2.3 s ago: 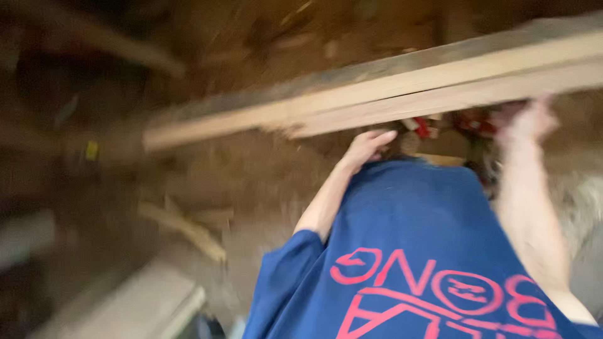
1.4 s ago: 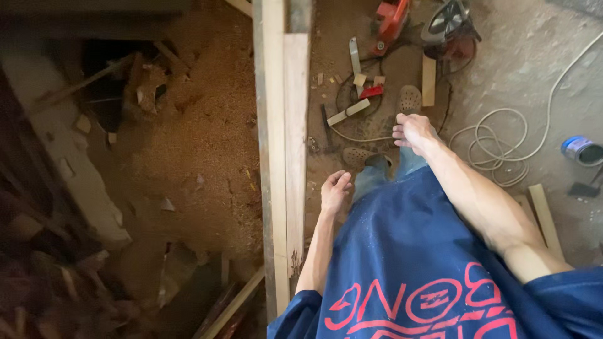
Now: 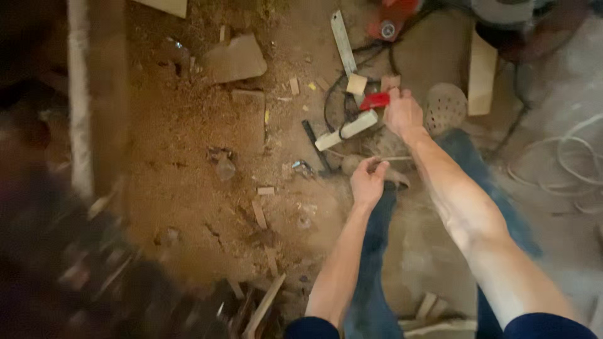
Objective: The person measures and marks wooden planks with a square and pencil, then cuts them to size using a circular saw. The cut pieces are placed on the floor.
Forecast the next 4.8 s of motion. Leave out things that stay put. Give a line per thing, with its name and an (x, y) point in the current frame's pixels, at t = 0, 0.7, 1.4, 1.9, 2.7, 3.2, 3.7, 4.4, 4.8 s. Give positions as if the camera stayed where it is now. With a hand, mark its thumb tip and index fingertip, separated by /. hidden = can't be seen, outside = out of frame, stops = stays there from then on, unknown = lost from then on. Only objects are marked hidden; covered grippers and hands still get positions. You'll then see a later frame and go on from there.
try square with red handle: (356, 75) (351, 68) (376, 117) outside outside hidden hidden (149, 331) (140, 300)
left hand: (385, 162)/(379, 159) (381, 154)/(377, 152) (399, 205)/(394, 200) outside outside outside outside outside outside
right hand: (388, 107)/(393, 93) (380, 108)/(378, 99) (396, 180)/(398, 168) outside outside unknown

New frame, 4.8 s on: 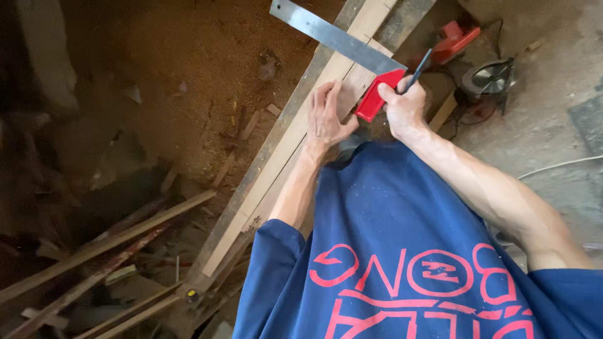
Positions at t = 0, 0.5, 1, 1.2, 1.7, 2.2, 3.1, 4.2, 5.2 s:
try square with red handle: (366, 58) (365, 55) (369, 53) (371, 55) (365, 47) (362, 49) (363, 49) (361, 53) (270, 125)
black pencil: (417, 72) (414, 76) (432, 67) (428, 32) hidden hidden hidden (405, 82) (327, 121)
left hand: (354, 116)/(341, 81) (377, 111)/(374, 69) (378, 108)/(375, 66) (376, 108)/(375, 68) (377, 110)/(375, 67) (375, 111)/(374, 69) (375, 113)/(373, 70) (374, 109)/(373, 69) (302, 143)/(279, 144)
right hand: (383, 87)/(402, 91) (379, 88)/(396, 93) (404, 72)/(410, 70) (413, 45)/(414, 37) (394, 44)/(402, 48) (418, 20)/(418, 18) (435, 1)/(411, 14) (383, 95)/(397, 100) (313, 140)/(332, 137)

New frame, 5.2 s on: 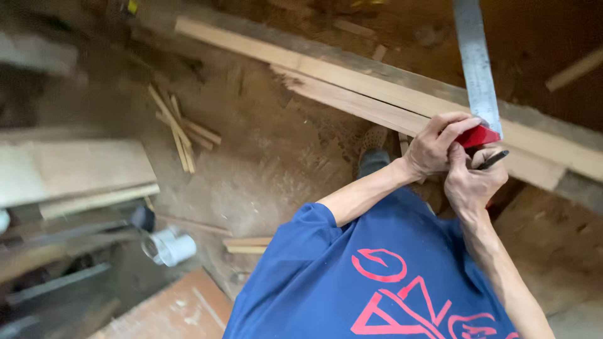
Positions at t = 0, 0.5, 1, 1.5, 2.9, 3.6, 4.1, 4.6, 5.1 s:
try square with red handle: (482, 99) (368, 77) (356, 89) (357, 89) (358, 96) (356, 93) (373, 64) (552, 101) outside
black pencil: (492, 160) (380, 34) (353, 35) (352, 32) (317, 41) (321, 33) (387, 22) (591, 147) (601, 288)
short pinkish wooden plank: (410, 122) (410, 122) (410, 122) (410, 122) (410, 122) (410, 122) (410, 122) (401, 118) (408, 63)
left hand: (466, 141)/(474, 119) (378, 81)/(349, 63) (379, 57)/(339, 49) (378, 57)/(345, 54) (382, 66)/(353, 57) (375, 61)/(353, 61) (372, 77)/(348, 72) (372, 111)/(366, 121) (401, 37)/(389, 5)
right hand: (458, 146)/(472, 168) (377, 55)/(378, 55) (356, 48)/(354, 53) (353, 51)/(356, 52) (310, 46)/(316, 50) (317, 38)/(322, 40) (380, 41)/(379, 34) (541, 128)/(556, 141) outside/(597, 273)

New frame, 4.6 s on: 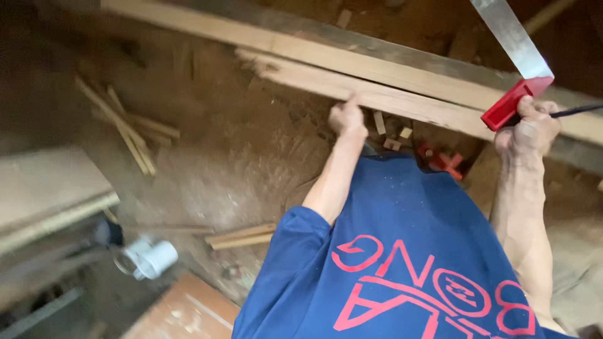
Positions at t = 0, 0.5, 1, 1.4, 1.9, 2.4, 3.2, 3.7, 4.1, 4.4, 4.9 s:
try square with red handle: (526, 64) (601, 187) (500, 239) (445, 222) (427, 210) (421, 181) (429, 128) stops
black pencil: (573, 111) (578, 234) (464, 254) (417, 235) (406, 229) (423, 199) hidden hidden hidden hidden hidden
short pinkish wooden plank: (386, 98) (447, 63) (524, 117) (527, 133) (533, 148) (521, 145) (521, 145) (521, 145) (519, 149) (497, 132) (502, 126)
circular saw: hidden (421, 202) (421, 202) (421, 202) (421, 202) (421, 202) (417, 202) (426, 226) (424, 244) (436, 256) (479, 266)
left hand: (355, 93)/(348, 104) (419, 25)/outside (492, 126)/(557, 108) (494, 141)/(557, 119) (512, 167)/(582, 147) (455, 234)/(463, 235) (429, 197)/(435, 189) (437, 208)/(447, 206) (516, 178)/(554, 172) (490, 136)/(544, 116) (487, 132)/(537, 113)
right hand: (525, 95)/(540, 108) (578, 206)/(574, 221) (479, 241)/(482, 240) (430, 223)/(430, 226) (418, 220)/(415, 220) (424, 194)/(421, 194) (390, 181)/(395, 178) (416, 215)/(412, 214) (423, 239)/(420, 239) (423, 246)/(424, 249) (455, 244)/(467, 254)

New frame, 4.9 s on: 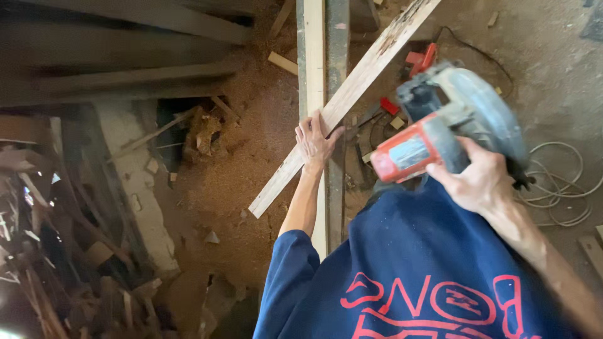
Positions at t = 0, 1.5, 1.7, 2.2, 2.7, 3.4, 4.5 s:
short pinkish wooden plank: (341, 105) (321, 120) (321, 120) (321, 122) (320, 124) (312, 133) (299, 162)
circular saw: (457, 127) (420, 80) (415, 78) (412, 77) (406, 75) (395, 68) (365, 68)
left hand: (341, 131)/(317, 111) (326, 135)/(311, 116) (327, 137)/(311, 117) (326, 140)/(311, 119) (326, 141)/(311, 119) (323, 139)/(311, 121) (334, 126)/(320, 109)
right hand: (431, 166)/(446, 141) (369, 142)/(373, 114) (368, 141)/(370, 116) (368, 138)/(369, 107) (365, 135)/(365, 109) (358, 124)/(357, 97) (351, 110)/(355, 82)

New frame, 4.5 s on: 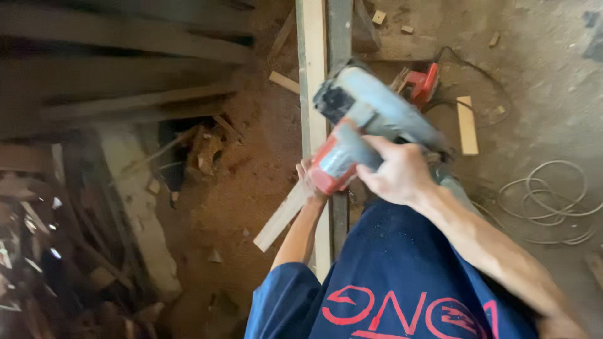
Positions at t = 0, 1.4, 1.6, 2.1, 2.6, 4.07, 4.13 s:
short pinkish wooden plank: (303, 193) (436, 149) (441, 144) (442, 158) (442, 189) outside outside
circular saw: (372, 122) (533, 51) (510, 64) (485, 90) (485, 90) hidden hidden
left hand: (338, 160)/(324, 144) (435, 119)/(444, 136) (437, 116)/(453, 128) (433, 131)/(450, 139) (426, 192)/(439, 193) outside outside
right hand: (359, 168)/(363, 139) (494, 75)/(496, 59) (484, 89)/(478, 80) (464, 138)/(459, 129) (458, 213)/(440, 204) outside outside

